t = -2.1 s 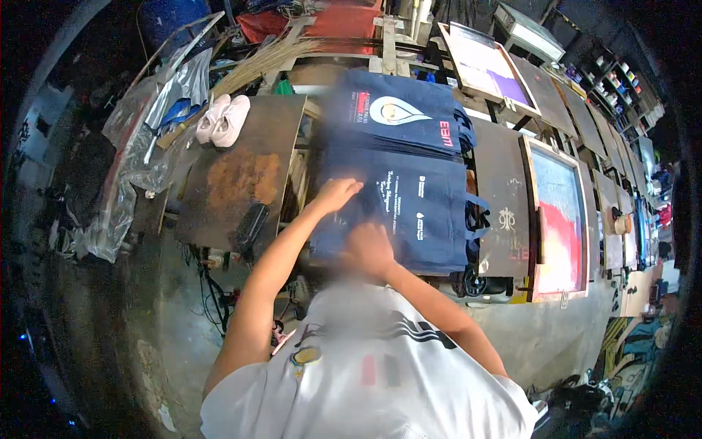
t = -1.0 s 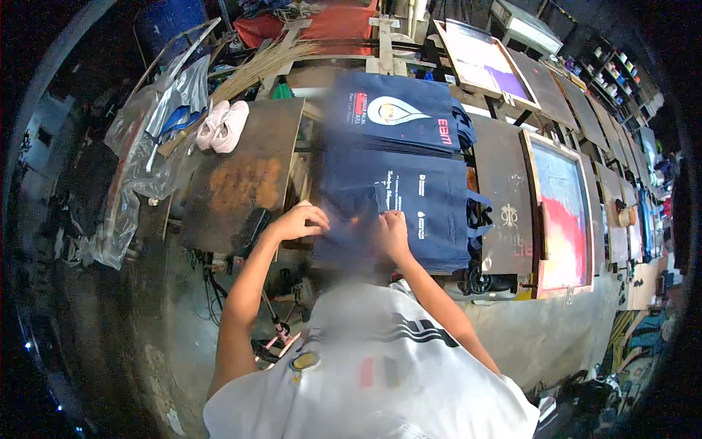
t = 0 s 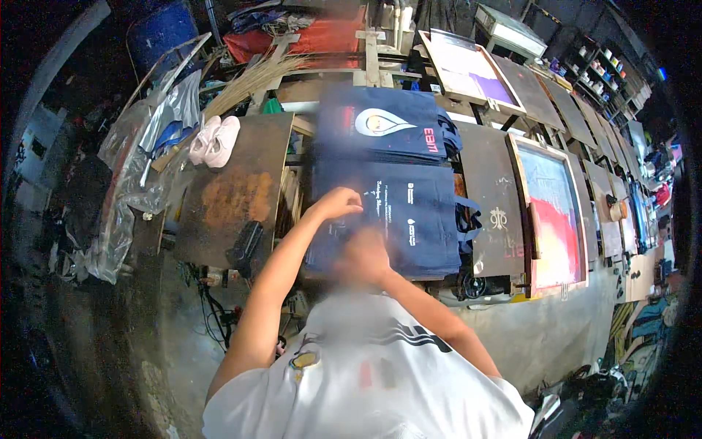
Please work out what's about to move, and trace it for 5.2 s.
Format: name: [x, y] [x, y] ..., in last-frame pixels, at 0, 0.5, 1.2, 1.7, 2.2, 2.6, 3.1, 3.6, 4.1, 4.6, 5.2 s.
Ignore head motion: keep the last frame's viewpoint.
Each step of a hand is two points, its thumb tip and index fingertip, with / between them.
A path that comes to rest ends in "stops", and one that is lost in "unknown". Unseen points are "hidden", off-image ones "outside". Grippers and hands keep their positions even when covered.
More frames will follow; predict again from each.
left hand: [360, 211]/[358, 206] [356, 210]/[353, 204] [315, 254]/[319, 243] [365, 204]/[355, 208] [356, 190]/[349, 201] [320, 257]/[323, 242] [337, 222]/[335, 214] [351, 210]/[354, 202] [323, 238]/[324, 231] [319, 234]/[325, 230] [358, 206]/[359, 198]
right hand: [340, 260]/[352, 248] [345, 248]/[354, 247] [371, 225]/[375, 230] [354, 242]/[364, 231] [348, 247]/[356, 243] [367, 230]/[370, 233] [372, 228]/[373, 232] [343, 258]/[351, 248] [362, 236]/[366, 235] [364, 234]/[368, 234] [329, 264]/[335, 250]

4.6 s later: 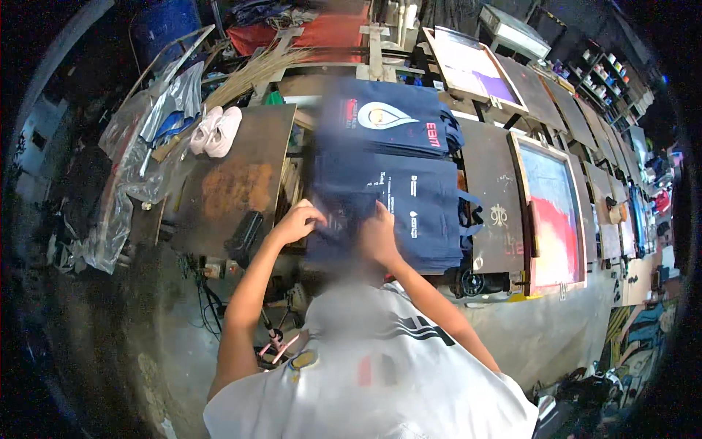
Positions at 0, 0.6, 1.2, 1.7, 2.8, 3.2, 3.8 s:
left hand: [319, 225]/[325, 222] [359, 198]/[360, 190] [338, 199]/[340, 186] [322, 240]/[324, 231] [360, 199]/[358, 193] [319, 251]/[325, 234] [342, 206]/[344, 203]
right hand: [364, 227]/[368, 227] [328, 256]/[335, 242] [373, 217]/[375, 217] [376, 214]/[377, 217] [352, 237]/[354, 233] [374, 216]/[376, 217] [375, 215]/[375, 216]

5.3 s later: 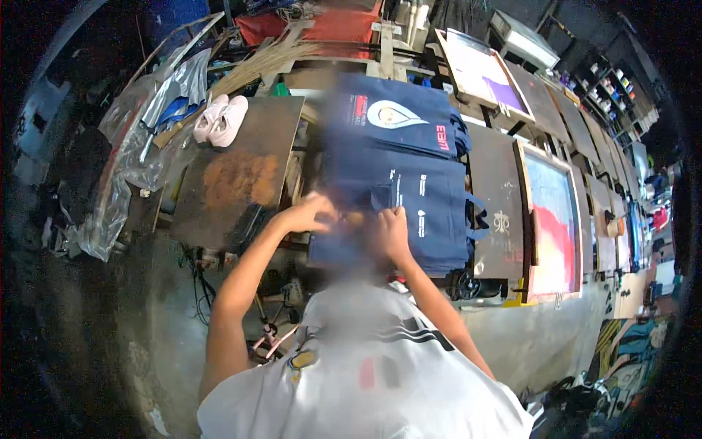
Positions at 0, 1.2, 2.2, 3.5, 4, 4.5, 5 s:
left hand: [329, 229]/[336, 215] [369, 193]/[361, 189] [317, 246]/[320, 234] [346, 170]/[356, 180] [318, 242]/[319, 232] [366, 202]/[361, 189] [368, 201]/[361, 187]
right hand: [380, 216]/[383, 219] [334, 257]/[346, 247] [383, 213]/[385, 217] [372, 221]/[375, 217] [379, 216]/[382, 216] [353, 243]/[358, 236] [344, 252]/[345, 248]

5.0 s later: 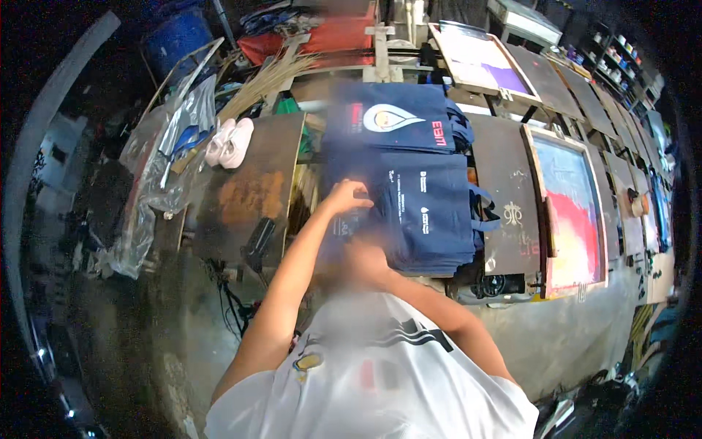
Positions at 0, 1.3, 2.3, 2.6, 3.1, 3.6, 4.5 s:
left hand: [371, 206]/[364, 193] [345, 199]/[342, 189] [318, 223]/[313, 217] [324, 249]/[314, 246] [340, 228]/[334, 234] [326, 220]/[319, 216] [362, 186]/[363, 191]
right hand: [351, 258]/[352, 254] [365, 235]/[370, 232] [370, 224]/[372, 219] [374, 222]/[374, 217] [371, 223]/[373, 216] [372, 222]/[373, 218] [351, 258]/[352, 253]

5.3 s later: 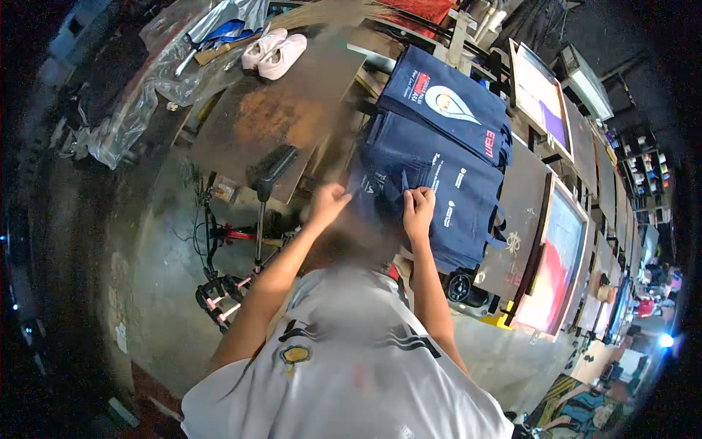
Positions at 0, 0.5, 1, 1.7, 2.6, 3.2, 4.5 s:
left hand: [352, 196]/[345, 194] [382, 168]/[379, 173] [296, 207]/[297, 209] [368, 177]/[352, 159] [425, 173]/[424, 143] [439, 180]/[436, 155] [567, 394]/[567, 393]
right hand: [408, 194]/[410, 195] [426, 194]/[422, 197] [432, 193]/[441, 187] [470, 209]/[485, 210] [454, 192]/[476, 183] [488, 274]/[506, 269] [550, 385]/[553, 385]

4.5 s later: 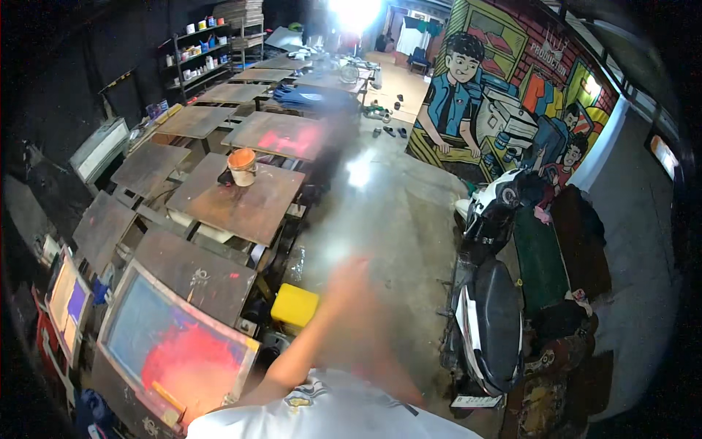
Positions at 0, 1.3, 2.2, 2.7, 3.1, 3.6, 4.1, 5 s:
left hand: [366, 268]/[368, 260] [467, 169]/[466, 165] [414, 97]/[412, 96] [411, 87]/[409, 87] [360, 92]/[357, 93] [341, 106]/[334, 101] [338, 102]/[333, 99] [333, 98]/[332, 101]
right hand: [352, 298]/[355, 286] [375, 150]/[372, 155] [354, 98]/[355, 102] [363, 94]/[363, 97] [360, 100]/[362, 102] [352, 84]/[351, 86] [339, 94]/[339, 95] [340, 97]/[335, 94]

